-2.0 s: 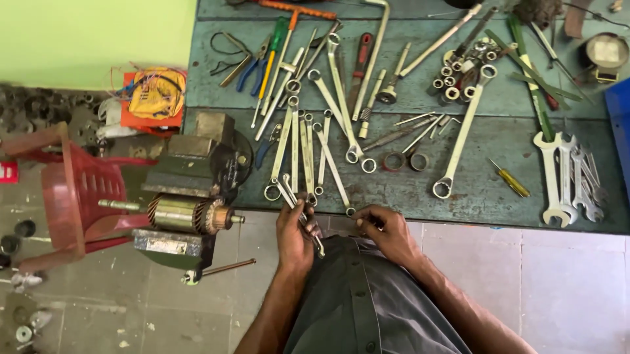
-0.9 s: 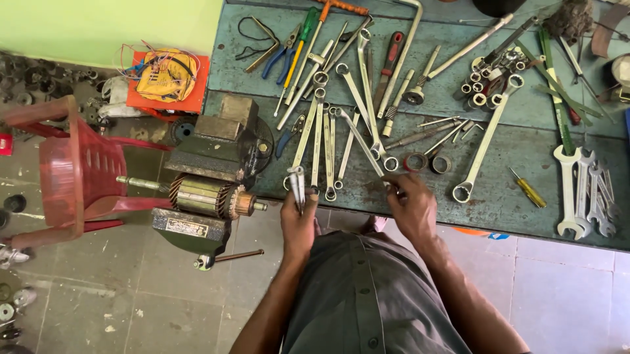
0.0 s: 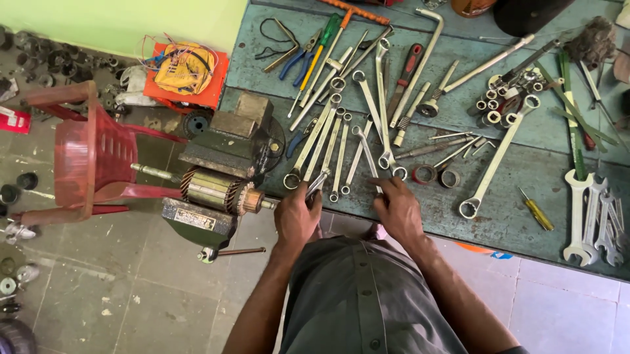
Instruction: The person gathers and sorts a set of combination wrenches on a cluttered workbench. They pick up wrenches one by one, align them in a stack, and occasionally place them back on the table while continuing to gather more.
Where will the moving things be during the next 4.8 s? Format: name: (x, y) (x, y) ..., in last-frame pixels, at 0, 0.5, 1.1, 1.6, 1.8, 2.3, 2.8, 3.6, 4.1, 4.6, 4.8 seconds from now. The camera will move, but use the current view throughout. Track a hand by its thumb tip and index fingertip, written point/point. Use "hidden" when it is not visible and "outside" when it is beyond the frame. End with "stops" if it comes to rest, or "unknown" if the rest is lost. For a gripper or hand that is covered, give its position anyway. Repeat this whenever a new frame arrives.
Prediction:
bunch of ring wrenches: (316, 186) (341, 187) (349, 197) (317, 211) (322, 212) (321, 223) (289, 239) (296, 232) (297, 235) (296, 240) (292, 241)
offset silver ring wrench: (368, 157) (424, 153) (418, 158) stops
short silver ring wrench: (357, 154) (357, 154) (357, 154) (365, 153) (365, 158) (350, 179) (298, 223) (298, 228) hidden hidden hidden
left hand: (319, 194)/(309, 187) (343, 198)/(333, 191) (351, 205)/(344, 198) (315, 202)/(324, 192) (316, 198)/(324, 193) (314, 206)/(332, 201) (265, 221)/(291, 209) (296, 225)/(292, 210) (297, 226)/(299, 211) (289, 232)/(294, 218) (285, 235)/(294, 223)
right hand: (381, 197)/(372, 181) (424, 187)/(423, 174) (383, 207)/(382, 196) (355, 199)/(357, 187) (368, 201)/(373, 187) (368, 238)/(368, 222) (341, 259)/(334, 244) (331, 261)/(327, 248) (329, 268)/(325, 256) (332, 256)/(327, 248) (325, 266)/(320, 260)

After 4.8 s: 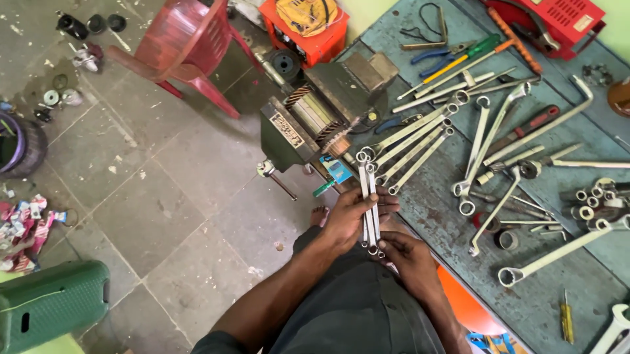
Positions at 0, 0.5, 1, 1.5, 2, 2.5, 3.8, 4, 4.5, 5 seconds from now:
bunch of ring wrenches: (369, 205) (368, 207) (395, 212) (402, 218) (392, 216) (390, 214) (394, 210) stops
left hand: (374, 195)/(385, 191) (376, 196)/(385, 188) (400, 213)/(411, 198) (405, 222)/(423, 202) (398, 209)/(412, 198) (395, 196)/(411, 194) (387, 179)/(414, 189) (389, 178)/(415, 188) (380, 172)/(412, 186) (379, 171)/(413, 185)
right hand: (383, 244)/(377, 236) (378, 246)/(375, 237) (390, 243)/(384, 238) (393, 247)/(386, 242) (393, 245)/(386, 248) (393, 244)/(389, 253) (393, 240)/(392, 245) (394, 241)/(391, 242) (396, 236)/(391, 236) (392, 236)/(386, 247)

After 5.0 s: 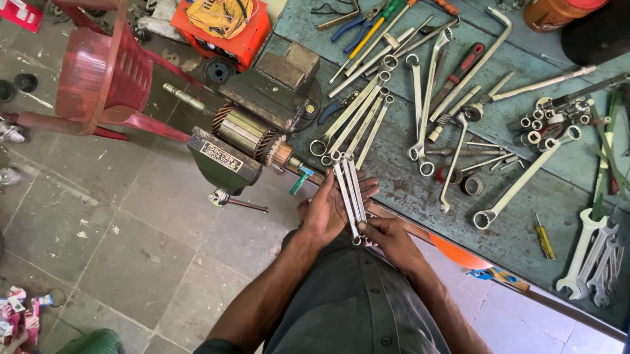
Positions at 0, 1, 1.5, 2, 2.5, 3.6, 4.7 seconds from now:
left hand: (326, 170)/(363, 172) (358, 185)/(376, 179) (349, 174)/(380, 179) (361, 195)/(376, 183) (355, 191)/(371, 182) (351, 186)/(361, 175) (353, 189)/(364, 177)

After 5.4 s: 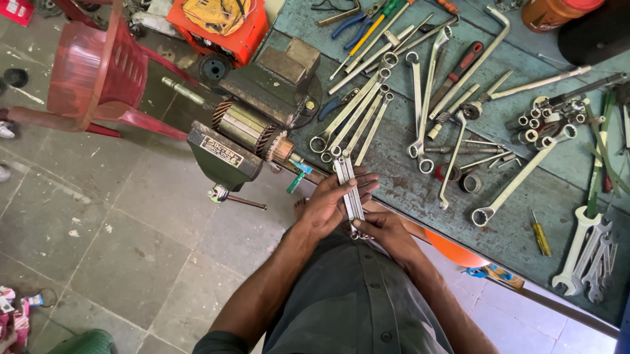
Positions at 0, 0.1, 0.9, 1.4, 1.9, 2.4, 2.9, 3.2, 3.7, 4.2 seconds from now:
bunch of ring wrenches: (349, 194) (350, 194) (351, 187) (348, 175) (358, 170) (342, 186) (334, 190) (335, 185) (340, 178) (336, 172)
left hand: (353, 181)/(364, 169) (352, 179)/(365, 169) (352, 179)/(364, 172) (320, 152)/(355, 150) (331, 144)/(367, 147) (343, 175)/(356, 173) (336, 175)/(349, 178) (337, 172)/(352, 172) (337, 174)/(355, 161) (337, 162)/(344, 158)
right hand: (356, 225)/(351, 230) (357, 224)/(351, 231) (368, 212)/(360, 219) (416, 191)/(409, 190) (415, 189)/(413, 187) (417, 181)/(417, 180) (422, 178)/(422, 177) (421, 177)/(421, 176) (413, 181)/(413, 180) (404, 186)/(404, 182)

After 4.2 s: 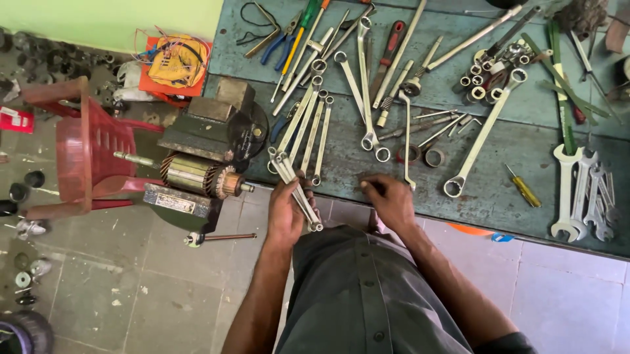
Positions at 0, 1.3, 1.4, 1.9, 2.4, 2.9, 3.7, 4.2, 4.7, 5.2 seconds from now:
bunch of ring wrenches: (296, 190) (297, 190) (296, 190) (294, 201) (281, 207) (275, 208) (287, 199) (311, 193) (326, 181) (321, 182)
offset silver ring wrench: (408, 139) (408, 139) (408, 139) (408, 139) (408, 139) (408, 139) (408, 139) (408, 137) (386, 146) (326, 177)
slim silver ring wrench: (322, 141) (304, 181) (302, 182) (297, 199) hidden hidden hidden hidden hidden hidden
left hand: (293, 181)/(301, 174) (261, 174)/(311, 171) (259, 175)/(309, 171) (296, 191)/(304, 176) (284, 194)/(291, 187) (280, 191)/(288, 189) (296, 188)/(301, 182) (312, 175)/(321, 170) (310, 157)/(335, 156) (314, 167)/(328, 161)
right hand: (366, 184)/(367, 179) (316, 214)/(313, 212) (314, 216)/(311, 212) (307, 228)/(318, 228) (320, 191)/(323, 188) (304, 171)/(320, 171) (367, 173)/(377, 163) (415, 183)/(410, 177) (392, 205)/(387, 194) (350, 224)/(347, 214)

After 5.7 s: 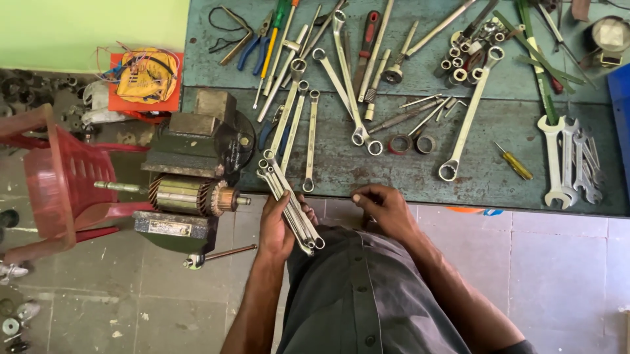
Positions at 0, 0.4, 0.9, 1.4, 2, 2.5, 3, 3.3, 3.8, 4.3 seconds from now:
bunch of ring wrenches: (290, 205) (285, 207) (285, 205) (294, 205) (289, 203) (274, 222) (285, 210) (306, 200) (325, 190) (305, 197)
medium silver ring wrench: (311, 140) (311, 140) (319, 148) (323, 177) (316, 168) (305, 137) (311, 155) (322, 172) (329, 185) (345, 178)
long silver ring wrench: (292, 135) (292, 135) (292, 135) (292, 135) (292, 135) (292, 135) (326, 144) (336, 160) (336, 185) (314, 196)
left hand: (285, 194)/(292, 185) (279, 197)/(286, 188) (268, 194)/(287, 187) (277, 188)/(295, 184) (280, 190)/(292, 183) (267, 210)/(277, 202) (281, 199)/(290, 194) (303, 185)/(311, 182) (319, 174)/(331, 173) (313, 187)/(308, 180)
right hand: (356, 199)/(355, 197) (318, 175)/(322, 172) (320, 183)/(331, 189) (334, 222)/(335, 216) (324, 217)/(328, 212) (298, 179)/(295, 172) (324, 187)/(326, 182) (339, 216)/(340, 207) (350, 238)/(353, 226) (356, 231)/(362, 225)

